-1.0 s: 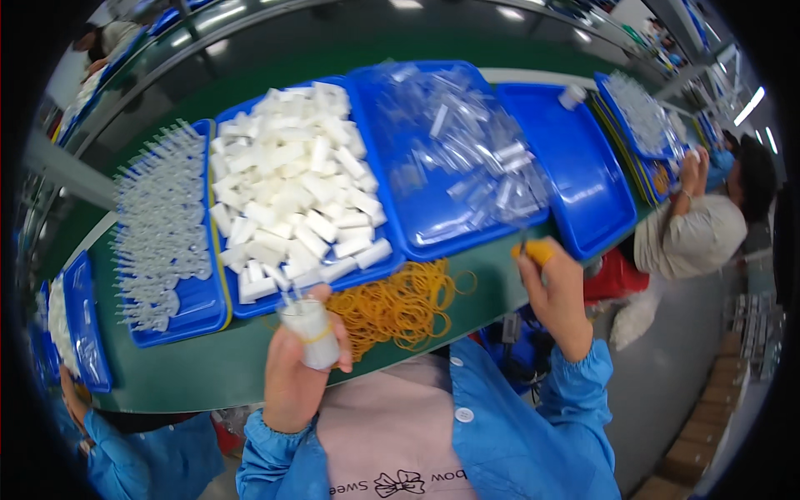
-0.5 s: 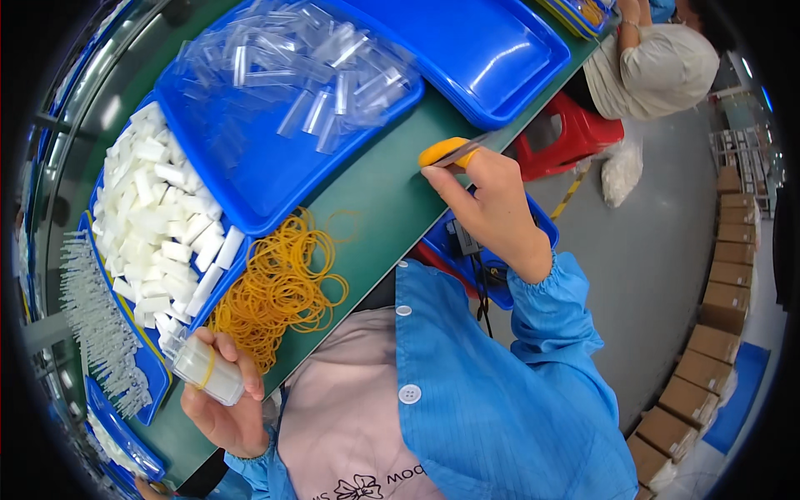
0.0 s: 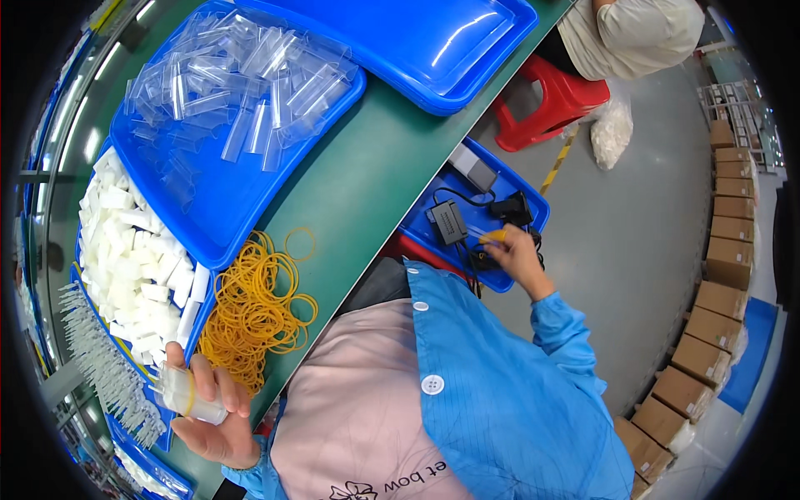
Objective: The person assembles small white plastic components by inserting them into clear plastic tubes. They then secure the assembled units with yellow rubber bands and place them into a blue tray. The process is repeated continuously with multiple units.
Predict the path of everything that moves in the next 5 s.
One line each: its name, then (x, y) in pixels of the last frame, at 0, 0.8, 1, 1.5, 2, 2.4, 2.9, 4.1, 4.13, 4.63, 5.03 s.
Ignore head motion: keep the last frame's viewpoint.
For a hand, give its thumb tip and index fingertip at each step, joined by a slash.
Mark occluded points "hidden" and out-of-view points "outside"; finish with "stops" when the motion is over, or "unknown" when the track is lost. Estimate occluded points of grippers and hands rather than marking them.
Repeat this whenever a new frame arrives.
white plastic assembly with yellow rubber band: (191, 394) (189, 402) (194, 406) (211, 407) (227, 393) (226, 395) (221, 386) (216, 380) (216, 380) (220, 369) (202, 388)
metal tweezers: (485, 236) (504, 223) (487, 221) (261, 215) (157, 357) (164, 357) (167, 326) (181, 315) (182, 314) (186, 338) (165, 304)
left hand: (177, 418)/(172, 334) (175, 421)/(171, 358) (179, 431)/(175, 356) (187, 420)/(204, 355) (248, 414)/(204, 347) (253, 414)/(202, 352) (243, 401)/(203, 348) (241, 375)/(176, 351) (240, 374)/(175, 353) (244, 369)/(187, 338) (178, 405)/(201, 335)
right hand: (489, 249)/(487, 239) (496, 239)/(497, 237) (459, 229)/(459, 224) (245, 229)/(239, 230) (147, 370)/(190, 366) (160, 377)/(200, 379) (162, 344)/(194, 353) (164, 306)/(190, 328) (164, 304)/(190, 327) (172, 357)/(196, 353) (147, 301)/(179, 318)

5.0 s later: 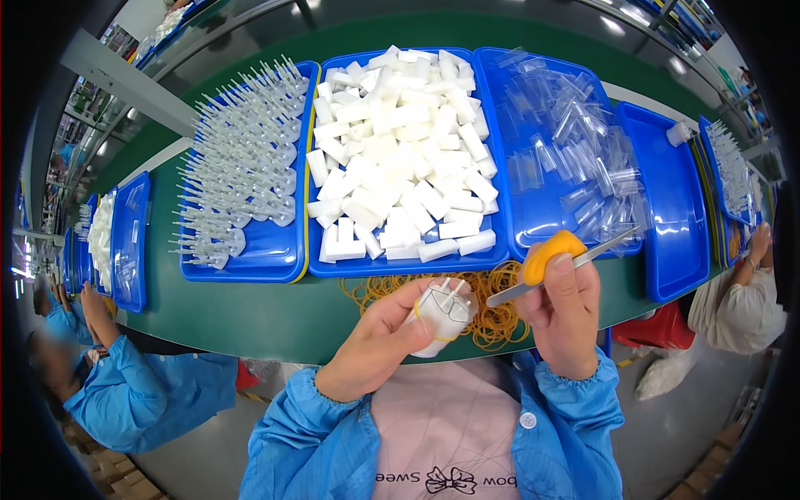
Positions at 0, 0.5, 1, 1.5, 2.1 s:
white plastic assembly with yellow rubber band: (439, 319) (449, 329) (445, 341) (462, 348) (470, 358)
metal tweezers: (564, 266) (540, 272) (552, 277) (544, 279) (554, 283)
left hand: (432, 317)/(456, 278) (441, 316)/(473, 282) (431, 301)/(487, 318) (446, 308)/(491, 312) (459, 331)/(505, 333)
right hand: (563, 252)/(526, 271) (535, 259)/(508, 284) (546, 268)/(517, 295) (529, 279)/(507, 308) (549, 274)/(523, 299)

